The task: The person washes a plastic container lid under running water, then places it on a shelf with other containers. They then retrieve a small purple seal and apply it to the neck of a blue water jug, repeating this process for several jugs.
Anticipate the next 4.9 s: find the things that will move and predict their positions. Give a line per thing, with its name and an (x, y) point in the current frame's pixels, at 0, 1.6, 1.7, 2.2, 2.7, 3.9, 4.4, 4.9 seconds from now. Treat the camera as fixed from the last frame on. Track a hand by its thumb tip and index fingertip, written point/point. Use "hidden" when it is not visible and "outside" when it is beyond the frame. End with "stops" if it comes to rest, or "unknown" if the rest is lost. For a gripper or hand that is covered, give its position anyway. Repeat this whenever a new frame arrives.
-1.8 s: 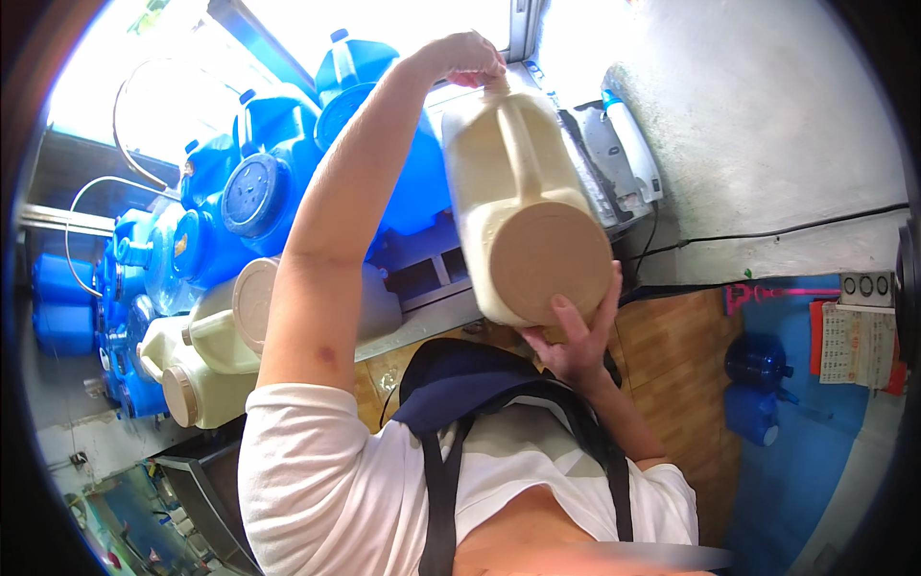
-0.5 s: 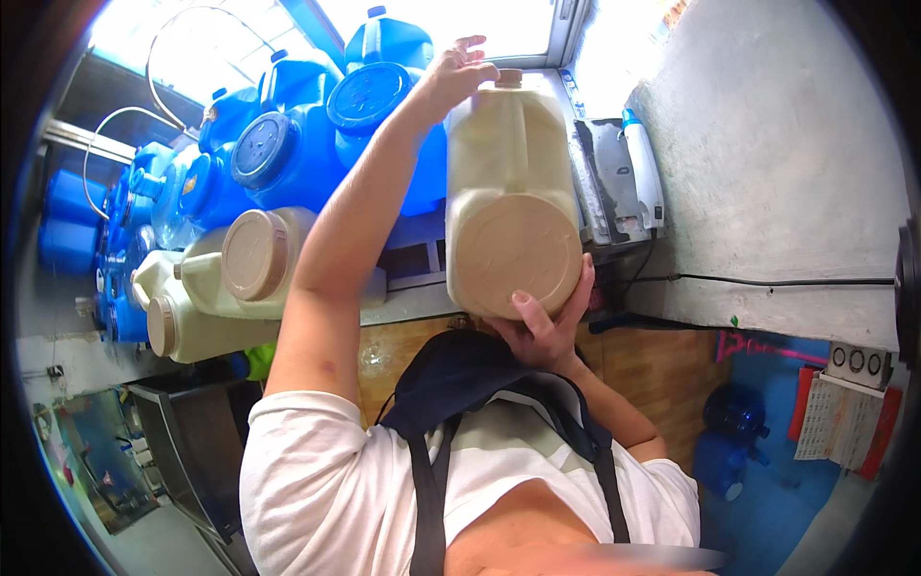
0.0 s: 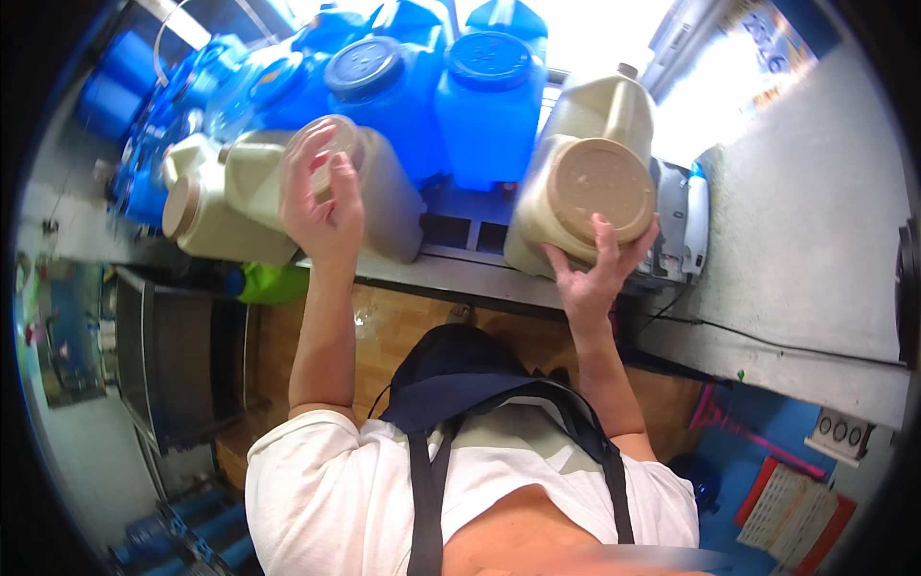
cream jug with tan lid: (583, 180) (572, 161) stops
cream jug with tan lid: (213, 209) (213, 209) (213, 209) (213, 209) (213, 209) (262, 202) (305, 195) (263, 222)
left hand: (342, 155)/(328, 124) (262, 278)/(249, 261) (278, 317)/(273, 304) (334, 474)/(339, 478) (273, 395)/(275, 393) (217, 179)/(229, 176) (246, 166)/(260, 165) (218, 282)/(223, 267)
right hand: (552, 245)/(597, 216) (326, 344)/(317, 332) (321, 330)/(313, 317) (171, 205)/(167, 182) (240, 119)/(261, 99) (342, 165)/(378, 132) (220, 206)/(219, 178) (193, 270)/(187, 264)

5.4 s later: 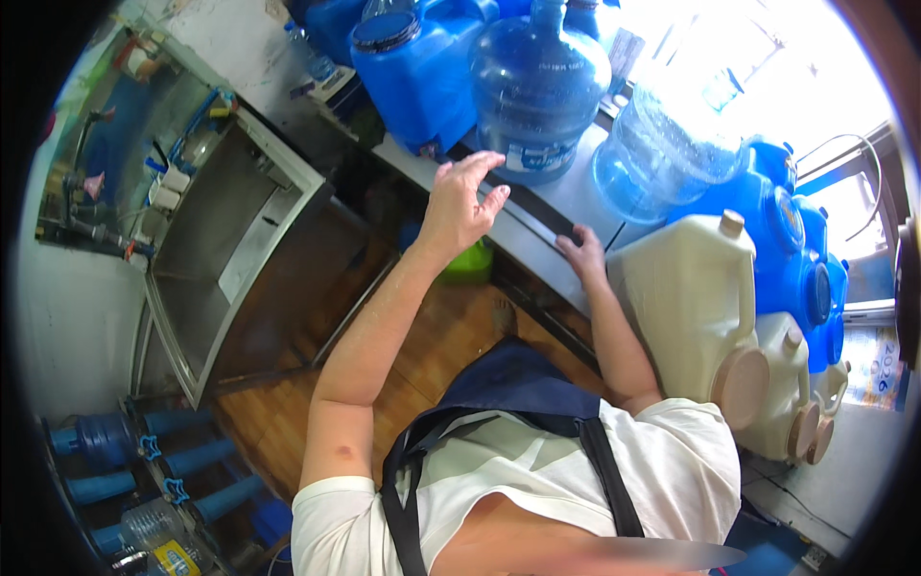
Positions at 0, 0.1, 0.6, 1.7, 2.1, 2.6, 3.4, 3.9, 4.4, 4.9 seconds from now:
round clear blue water bottle with label: (537, 94) (537, 94) (538, 90) (427, 151) (424, 152) (475, 130) (534, 92) (512, 97) stops
small translucent plastic lid: hidden hidden hidden hidden hidden (586, 146) (486, 143) (383, 152) (253, 196) hidden
left hand: (505, 188)/(500, 159) (525, 128)/(511, 90) (564, 42)/(526, 14) (408, 104)/(406, 101) (398, 105)/(400, 107) (487, 92)/(475, 54) (541, 63)/(506, 19) (190, 251)/(186, 249) (187, 174)/(182, 167) (196, 120)/(194, 115)
right hand: (557, 241)/(576, 227) (548, 258)/(565, 241) (558, 237)/(570, 234) (611, 111)/(632, 107) (610, 105)/(622, 106) (577, 142)/(591, 135) (505, 199)/(512, 195) (394, 126)/(376, 143) (246, 192)/(254, 201) (279, 227)/(281, 223)

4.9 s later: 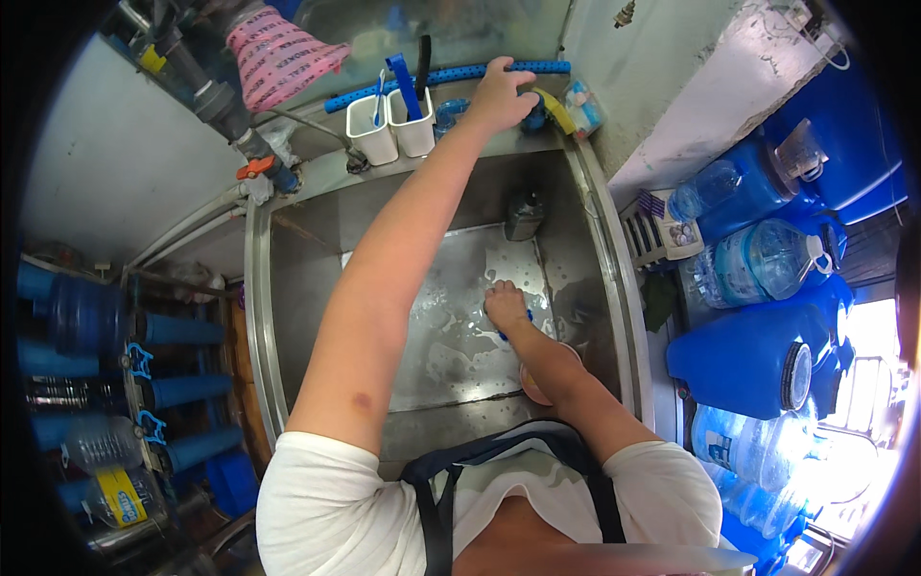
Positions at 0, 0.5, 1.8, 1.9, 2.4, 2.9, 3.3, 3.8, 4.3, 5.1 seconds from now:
small translucent plastic lid: hidden hidden (732, 423) (784, 448) (828, 440) (829, 438) hidden hidden hidden (829, 458)
left hand: (534, 96)/(528, 75) (494, 88)/(474, 82) (564, 416)/(561, 387) (589, 434)/(593, 409) (634, 476)/(644, 458) (614, 484)/(623, 467) (602, 481)/(615, 467) (575, 499)/(585, 492) (437, 491)/(430, 477) (601, 547)/(629, 525)
right hand: (491, 302)/(493, 295) (490, 309)/(492, 305) (723, 429)/(741, 411) (780, 450)/(793, 442) (826, 434)/(841, 429) (824, 432)/(843, 430) (817, 433)/(853, 443) (680, 524)/(701, 493) (569, 557)/(575, 551) outside

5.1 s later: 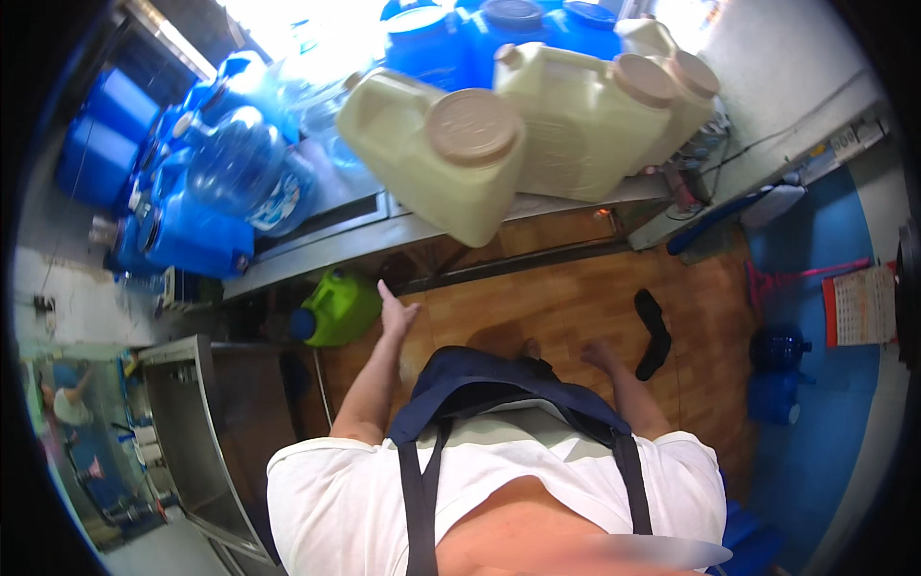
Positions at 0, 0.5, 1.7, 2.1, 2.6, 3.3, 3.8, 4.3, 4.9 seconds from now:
cream jug with tan lid: (583, 122) (583, 122) (588, 129) (657, 270) (621, 469) (560, 516) (565, 502) (568, 505) (589, 512)
cream jug with tan lid: (436, 151) (436, 151) (429, 165) (478, 182) (611, 297) (629, 440) (603, 465) (604, 480) (609, 479)
left hand: (417, 306)/(378, 281) (430, 232)/(381, 230) (384, 105)/(395, 105) (462, 114)/(471, 115) (651, 271)/(655, 270) (647, 461)/(653, 454) (611, 482)/(619, 481) (606, 495)/(613, 499) (599, 349)/(599, 345)
right hand: (581, 360)/(585, 355) (676, 286)/(684, 277) (598, 107)/(588, 92) (675, 272)/(676, 257) (621, 469)/(631, 467) (561, 516)/(558, 523) (558, 502)/(551, 506) (563, 506)/(552, 513) (597, 464)/(607, 464)

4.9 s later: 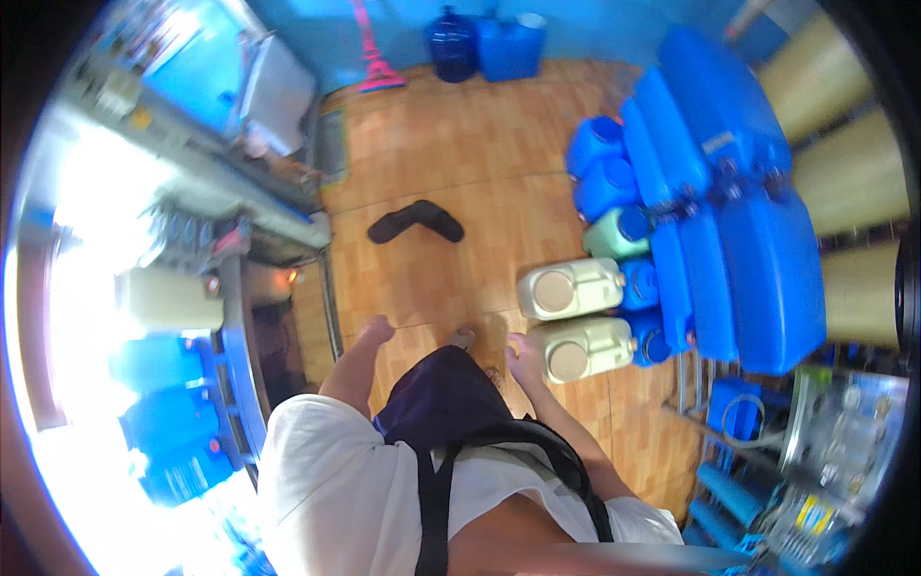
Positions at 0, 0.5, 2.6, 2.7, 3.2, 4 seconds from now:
cream jug with tan lid: (170, 300) (170, 300) (155, 303) (151, 309) (250, 329) (498, 397)
left hand: (392, 329)/(391, 325) (318, 387)/(315, 391) (154, 354)/(128, 365) (142, 368)/(132, 374) (167, 343)/(158, 338) (419, 381)/(421, 352)
right hand: (511, 349)/(515, 335) (367, 314)/(370, 306) (122, 301)/(99, 306) (123, 302)/(95, 303) (235, 341)/(188, 318) (486, 395)/(488, 369)

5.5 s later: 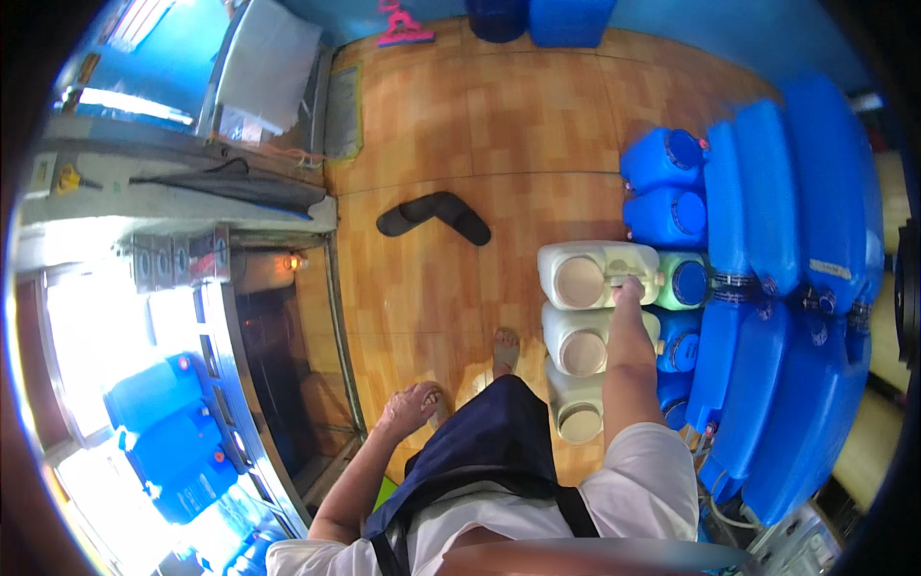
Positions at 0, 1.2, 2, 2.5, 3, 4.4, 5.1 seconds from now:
blue jug with blue lid: (155, 395) (155, 395) (143, 380) (141, 359) (140, 324) (111, 356) (111, 356)
blue jug with dark blue lid: (176, 439) (176, 439) (176, 439) (178, 436) (170, 397) (166, 365) (166, 376)
blue jug with yellow-taped lid: (194, 485) (194, 485) (194, 485) (194, 485) (194, 485) (183, 455) (173, 454)
left hand: (437, 409)/(429, 384) (310, 506)/(298, 500) (219, 404)/(209, 410) (223, 393)/(217, 397) (227, 356)/(221, 353) (242, 393)/(248, 397) (236, 453)/(244, 448)
right hand: (621, 276)/(628, 274) (303, 441)/(297, 435) (201, 352)/(197, 338) (202, 314)/(211, 312) (212, 291)/(216, 284) (224, 362)/(224, 353) (172, 314)/(163, 283)

